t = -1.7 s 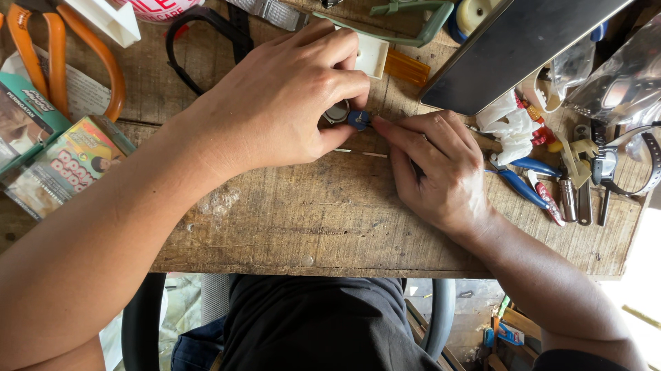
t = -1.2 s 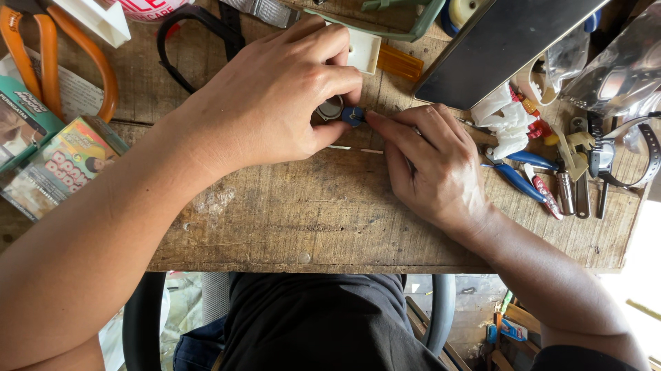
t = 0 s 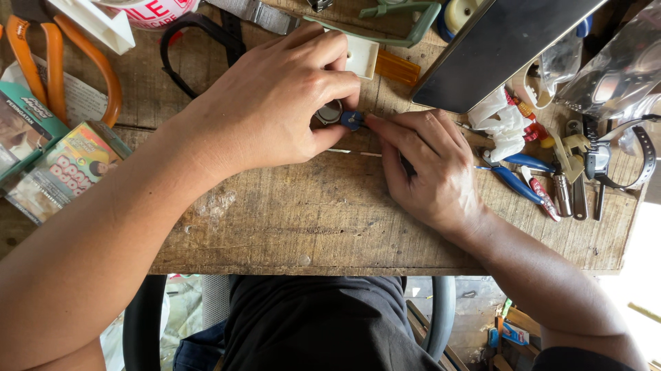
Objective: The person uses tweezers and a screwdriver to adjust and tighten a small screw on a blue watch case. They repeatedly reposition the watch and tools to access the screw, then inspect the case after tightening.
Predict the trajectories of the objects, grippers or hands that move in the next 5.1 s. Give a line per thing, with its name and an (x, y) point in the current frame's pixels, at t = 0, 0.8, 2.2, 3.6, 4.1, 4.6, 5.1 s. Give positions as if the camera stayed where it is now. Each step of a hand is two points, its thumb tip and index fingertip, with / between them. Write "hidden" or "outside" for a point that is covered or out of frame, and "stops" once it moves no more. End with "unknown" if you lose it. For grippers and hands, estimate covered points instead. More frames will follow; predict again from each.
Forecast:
small round blue watch dial: (352, 120) (362, 120) (361, 118) (376, 118) stops
metal tweezers: (404, 159) (406, 156) (412, 137) (422, 135) (423, 137) (429, 136) (422, 132)
left hand: (342, 137)/(337, 108) (341, 134)/(341, 106) (346, 132)/(338, 104) (366, 117)/(364, 91) (368, 109)/(367, 105) (370, 103)/(357, 102) (379, 96)/(368, 94)
right hand: (388, 131)/(370, 118) (390, 130)/(374, 116) (402, 129)/(393, 121) (408, 133)/(400, 122) (406, 137)/(399, 126) (409, 130)/(407, 115) (408, 120)/(407, 119)

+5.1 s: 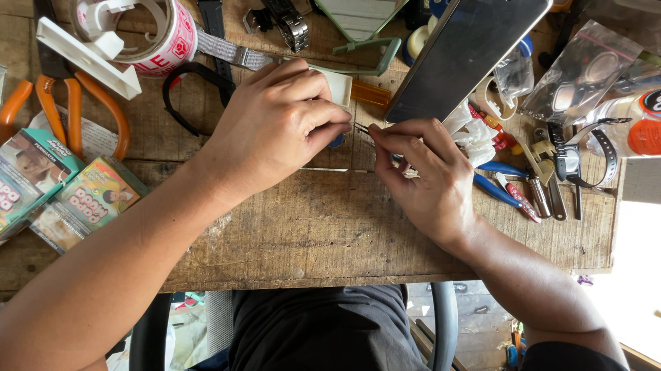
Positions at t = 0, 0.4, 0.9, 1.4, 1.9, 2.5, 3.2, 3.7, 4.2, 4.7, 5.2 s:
left hand: (350, 119)/(340, 118) (349, 119)/(341, 120) (350, 120)/(342, 123) (348, 119)/(337, 127) (349, 123)/(336, 127) (350, 126)/(338, 130) (351, 125)/(339, 125) (346, 123)/(332, 130) (344, 123)/(331, 131) (338, 128)/(335, 119) (325, 149)/(328, 125)
right hand: (378, 138)/(375, 137) (377, 141)/(372, 134) (380, 142)/(371, 134) (377, 141)/(370, 135) (378, 143)/(369, 134) (380, 144)/(370, 137) (382, 139)/(372, 134) (380, 141)/(370, 134) (380, 140)/(370, 134) (382, 143)/(369, 135) (369, 146)/(360, 140)

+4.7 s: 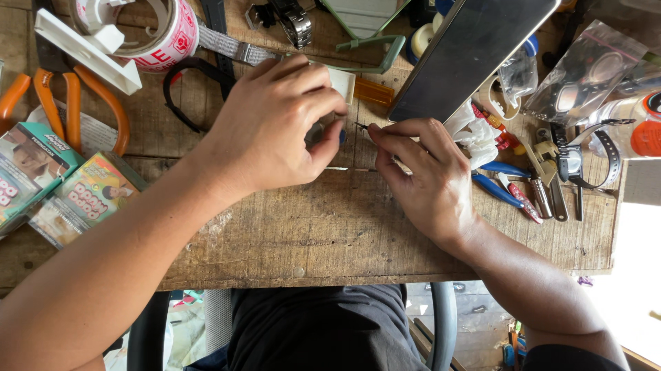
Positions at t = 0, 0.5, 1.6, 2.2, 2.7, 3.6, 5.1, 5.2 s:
small round blue watch dial: (340, 135) (332, 136) (327, 134) (327, 134) (326, 134) (326, 134) (322, 137) (322, 138)
metal tweezers: (397, 137) (388, 138) (384, 140) stops
left hand: (341, 125)/(338, 116) (327, 147)/(330, 122) (330, 147)/(316, 122) (330, 145)/(316, 120) (330, 145)/(315, 122) (331, 146)/(317, 121) (328, 144)/(313, 140) (328, 144)/(311, 143)
right hand: (385, 141)/(372, 133) (371, 144)/(363, 138) (367, 143)/(359, 140) stops

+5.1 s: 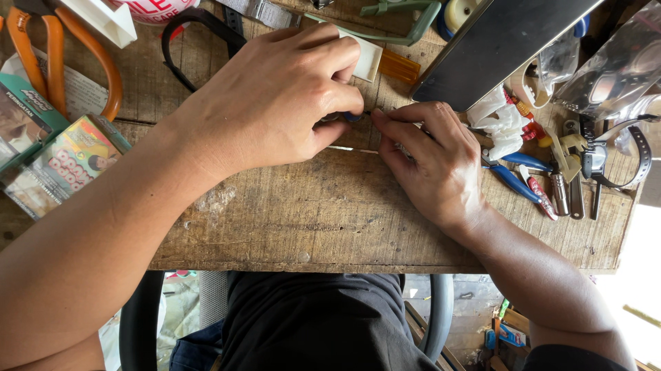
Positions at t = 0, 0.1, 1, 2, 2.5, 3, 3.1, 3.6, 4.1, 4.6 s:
left hand: (347, 122)/(331, 117) (346, 123)/(329, 120) (342, 126)/(316, 131) (351, 113)/(329, 101) (345, 98)/(329, 102) (342, 98)/(328, 93) (339, 103)/(328, 98) (339, 105)/(332, 96) (337, 101)/(329, 99) (337, 101)/(328, 101)

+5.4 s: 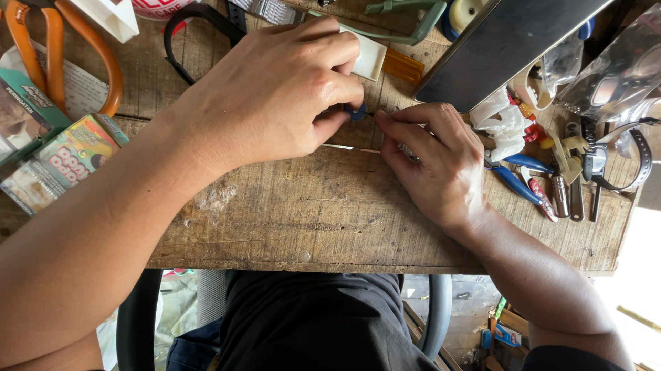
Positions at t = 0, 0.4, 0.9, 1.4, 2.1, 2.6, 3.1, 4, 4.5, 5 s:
metal tweezers: (410, 126) (410, 125) (411, 125) (410, 124) (410, 128) (404, 145) (403, 145) (405, 132) (414, 137) (418, 137)
left hand: (344, 110)/(331, 109) (346, 112)/(326, 120) (345, 117)/(314, 125) (350, 121)/(333, 118) (350, 122)/(342, 98) (349, 123)/(341, 100) (353, 123)/(341, 100) (347, 124)/(340, 98) (353, 119)/(354, 89) (358, 117)/(355, 92)
right hand: (386, 125)/(382, 124) (387, 126)/(381, 123) (385, 123)/(382, 124) (388, 126)/(382, 122) (401, 118)/(392, 107) (389, 128)/(377, 117) (388, 130)/(376, 117) (395, 131)/(388, 117) (403, 137)/(399, 124) (404, 138)/(402, 124)

